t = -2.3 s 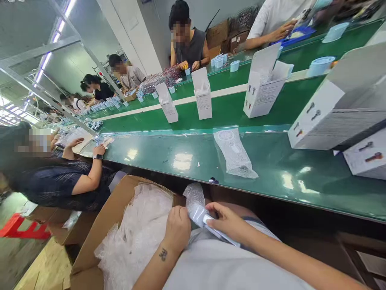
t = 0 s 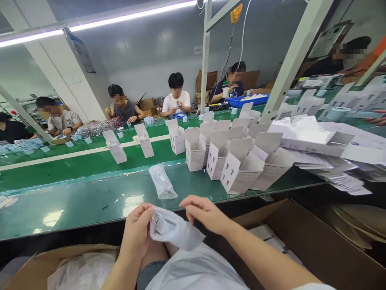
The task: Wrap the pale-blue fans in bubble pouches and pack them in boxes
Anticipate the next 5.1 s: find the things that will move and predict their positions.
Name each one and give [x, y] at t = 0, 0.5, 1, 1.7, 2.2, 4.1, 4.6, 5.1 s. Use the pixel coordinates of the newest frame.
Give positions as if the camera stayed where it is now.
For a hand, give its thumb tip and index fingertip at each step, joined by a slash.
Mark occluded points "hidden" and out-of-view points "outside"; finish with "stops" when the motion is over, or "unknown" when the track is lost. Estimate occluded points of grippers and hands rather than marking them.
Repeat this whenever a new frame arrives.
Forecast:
pale-blue handheld fan: [174, 230] [199, 209] [209, 149] [173, 161] [168, 156] hidden hidden hidden
clear bubble pouch: [177, 231] [201, 212] [214, 152] [176, 162] [171, 156] hidden hidden hidden
pale-blue fan in bubble pouch: [162, 181] [162, 181] [162, 181] [162, 181] [162, 181] [162, 181] [162, 181] [151, 169]
white fan box: [238, 173] [238, 173] [242, 174] [200, 188] [194, 183] [99, 151] [102, 150] [102, 150]
white fan box: [270, 165] [270, 165] [270, 165] [270, 165] [270, 165] [270, 165] [270, 165] [241, 184]
left hand: [159, 209]/[157, 215] [200, 209]/[188, 177] [197, 129]/[192, 134] [160, 150]/[157, 153] [156, 152]/[152, 153] [108, 149]/[98, 152] [123, 149]/[125, 149] [154, 181]/[161, 180]
right hand: [184, 214]/[178, 206] [197, 197]/[189, 198] [261, 167]/[255, 169] [206, 182]/[197, 169] [193, 184]/[186, 165] unknown

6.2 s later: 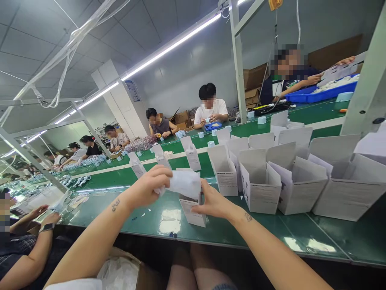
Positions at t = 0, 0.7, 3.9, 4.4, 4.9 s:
pale-blue fan in bubble pouch: [180, 183] [192, 189] hidden hidden hidden
white fan box: [193, 208] [195, 208] [139, 162] stops
white fan box: [224, 173] [224, 173] [186, 177] [205, 172] [204, 171]
left hand: [157, 185]/[166, 189] [193, 203]/[193, 189] [193, 188]/[183, 175] [208, 180]/[199, 166] [241, 222]/[243, 215]
right hand: [193, 210]/[191, 182] [192, 207]/[191, 181] outside unknown

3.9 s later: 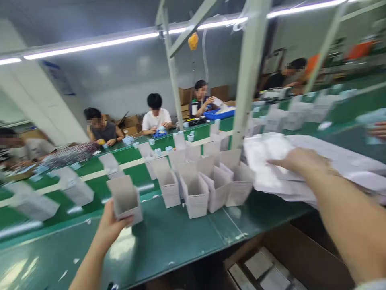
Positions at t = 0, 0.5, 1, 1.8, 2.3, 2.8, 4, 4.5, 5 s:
white fan box: [126, 201] [149, 188] stops
white printed folding fan box: [314, 157] [356, 196] outside outside outside outside outside [219, 286] outside
left hand: [134, 217]/[123, 199] [151, 199]/[143, 182] [180, 253]/[181, 245] [199, 284]/[186, 262] unknown

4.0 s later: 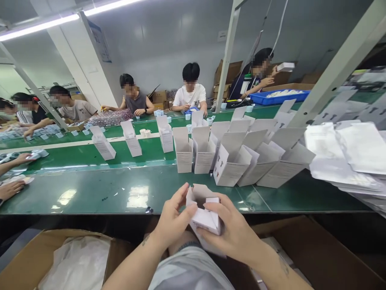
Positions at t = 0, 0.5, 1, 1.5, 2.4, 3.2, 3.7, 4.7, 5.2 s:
white printed folding fan box: [204, 217] [254, 222] [249, 242] [229, 217] [211, 223] [186, 240] [183, 234] [168, 151] [167, 153]
left hand: [194, 203]/[191, 188] [221, 229]/[218, 222] [235, 220]/[232, 198] [223, 210]/[223, 194] [213, 221]/[204, 197] [188, 209]/[179, 175] [177, 202]/[180, 189] [178, 164]/[160, 155] unknown
right hand: [202, 223]/[201, 208] [247, 226]/[248, 208] [247, 265]/[225, 218] [218, 227]/[221, 210] [210, 230]/[204, 196] [189, 249]/[193, 211] [190, 247]/[190, 204] [380, 148]/outside unknown

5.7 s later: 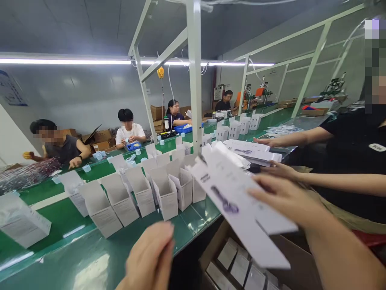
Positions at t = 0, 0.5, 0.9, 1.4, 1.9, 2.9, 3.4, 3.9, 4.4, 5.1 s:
white printed folding fan box: [241, 201] [193, 287] outside outside outside outside outside outside outside outside
right hand: [242, 188]/[239, 183] [208, 279]/[203, 280] outside/[171, 265] outside/[155, 261] outside/[146, 273] outside outside outside/[140, 286] outside outside/[117, 285]

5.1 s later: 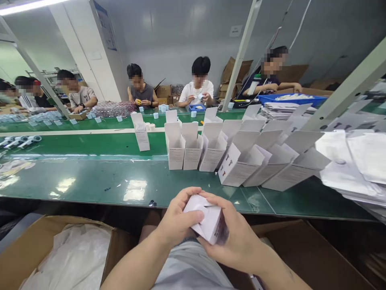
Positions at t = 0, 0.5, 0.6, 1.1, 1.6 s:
white printed folding fan box: [205, 219] [207, 227] [209, 232] [196, 233] [142, 166]
left hand: [203, 214]/[198, 191] [202, 216]/[196, 195] [203, 218]/[199, 194] [156, 186]/[178, 194] [148, 174]/[133, 169]
right hand: [204, 233]/[204, 198] [209, 245]/[203, 202] [212, 249]/[205, 204] [198, 260]/[182, 250] [181, 217]/[174, 214]

